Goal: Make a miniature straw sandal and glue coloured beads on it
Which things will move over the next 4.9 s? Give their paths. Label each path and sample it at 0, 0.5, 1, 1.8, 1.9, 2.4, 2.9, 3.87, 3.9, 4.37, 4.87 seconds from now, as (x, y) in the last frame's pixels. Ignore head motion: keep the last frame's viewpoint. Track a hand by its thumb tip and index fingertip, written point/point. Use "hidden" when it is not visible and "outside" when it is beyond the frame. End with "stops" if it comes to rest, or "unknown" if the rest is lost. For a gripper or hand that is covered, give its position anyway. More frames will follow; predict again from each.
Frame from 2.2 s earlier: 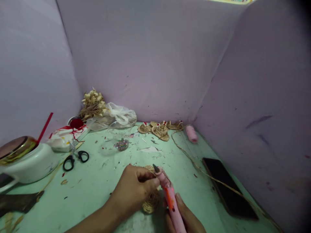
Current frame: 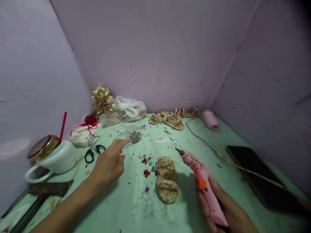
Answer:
pink hot glue gun: (202, 173) (205, 166) (203, 166) (207, 166) (211, 165) (210, 168) (207, 170) (208, 168) (208, 167) (212, 160) (213, 162)
light blue bead: (150, 163) (150, 163) (150, 163) (151, 156) (151, 156) (149, 154) (148, 154) (148, 154) (148, 154) hidden hidden
left hand: (124, 153)/(129, 144) (141, 162)/(147, 163) (148, 164)/(153, 162) (147, 161)/(151, 161) (147, 160)/(150, 160) (146, 155)/(149, 153) (146, 157)/(147, 155) (146, 156)/(147, 155) (146, 156)/(147, 156) (160, 161)/(164, 157) (164, 158)/(165, 158)
right hand: (200, 177)/(199, 210) (210, 176)/(193, 182) (207, 179)/(193, 182) (210, 177)/(209, 196) (215, 177)/(214, 193) (215, 181)/(209, 183) (211, 184)/(203, 177) (212, 180)/(206, 184) (212, 179)/(208, 184) (219, 169)/(209, 182) (219, 173)/(210, 182)

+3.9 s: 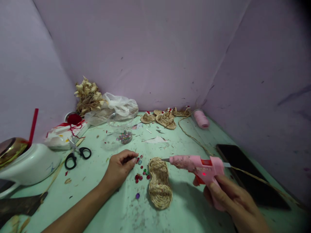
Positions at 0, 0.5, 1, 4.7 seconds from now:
pink hot glue gun: (202, 168) (206, 161) (208, 162) (198, 170)
left hand: (136, 159)/(138, 158) (152, 164)/(156, 159) (156, 160)/(157, 160) (124, 163)/(123, 164)
right hand: (206, 181)/(201, 186) (212, 170)/(202, 184) (212, 174)/(203, 184) (204, 188)/(196, 180)

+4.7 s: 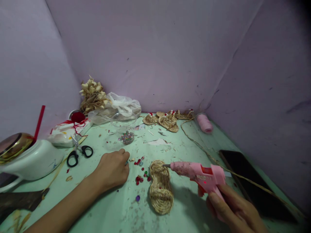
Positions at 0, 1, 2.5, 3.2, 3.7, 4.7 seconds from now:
pink hot glue gun: (202, 175) (199, 175) (184, 145) stops
miniature woven straw sandal: (160, 187) (160, 187) (160, 187) (160, 195) (161, 199) (164, 198)
light blue bead: hidden hidden hidden (143, 163) (152, 176) (157, 170)
left hand: (126, 163)/(125, 165) (126, 163)/(125, 165) (125, 162)/(125, 164) (143, 162)/(142, 167) (153, 172)/(151, 185) (158, 172)/(160, 171)
right hand: (207, 195)/(199, 185) (206, 195)/(198, 188) (184, 146)/(188, 156) (165, 177)/(160, 169) (155, 185)/(152, 175) (163, 176)/(158, 169)

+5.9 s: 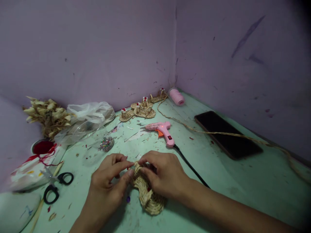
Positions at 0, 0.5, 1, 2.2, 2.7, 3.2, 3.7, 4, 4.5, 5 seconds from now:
miniature woven straw sandal: (147, 188) (147, 189) (146, 192) (147, 192) (144, 197) (144, 198) (143, 200) stops
light blue bead: (133, 168) hidden hidden (140, 167) (139, 170) (140, 171) (137, 173) hidden hidden hidden
left hand: (131, 171)/(136, 166) (129, 173)/(136, 168) (129, 173)/(135, 170) (135, 175)/(138, 169) (136, 182)/(140, 173) (136, 182)/(140, 176) (132, 181)/(135, 191) (136, 190)/(135, 188) stops
right hand: (143, 170)/(139, 166) (142, 170)/(139, 167) (143, 170)/(136, 169) (145, 169)/(140, 164) (145, 170)/(134, 171) (143, 170)/(136, 171) (143, 172)/(136, 173) (143, 175)/(135, 176) (145, 176)/(138, 174) (145, 177)/(136, 178)

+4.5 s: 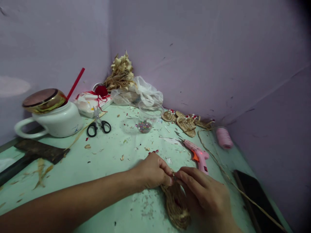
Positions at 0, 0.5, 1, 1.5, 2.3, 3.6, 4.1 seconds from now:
miniature woven straw sandal: (176, 201) (176, 202) (176, 194) (180, 197) (186, 189) stops
light blue bead: hidden hidden (176, 171) (181, 172) (189, 168) stops
red bead: hidden hidden hidden hidden hidden (163, 169) (181, 189)
left hand: (171, 186)/(174, 183) (172, 186)/(174, 183) (167, 169)/(170, 163) (168, 178)/(168, 174) (168, 166)/(170, 165) (162, 170)/(163, 175) (187, 191)/(177, 195)
right hand: (182, 181)/(176, 175) (183, 183)/(174, 176) (186, 175)/(181, 168) (183, 178)/(177, 173) (188, 181)/(183, 169) (195, 176)/(194, 180) (187, 202)/(179, 186)

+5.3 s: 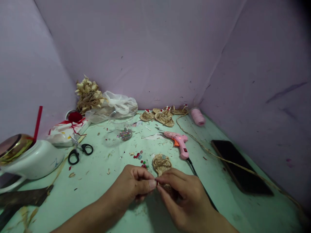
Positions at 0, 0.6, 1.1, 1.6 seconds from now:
pink hot glue gun: (180, 139) (180, 139) (181, 139) (197, 140)
red bead: (157, 183) (154, 178) (145, 168) (147, 167)
left hand: (160, 182)/(155, 188) (158, 175)/(152, 187) (148, 160)/(145, 170) (149, 162)/(145, 169)
right hand: (162, 188)/(154, 185) (174, 175)/(169, 176) (182, 152)/(184, 153) (198, 162)/(192, 153)

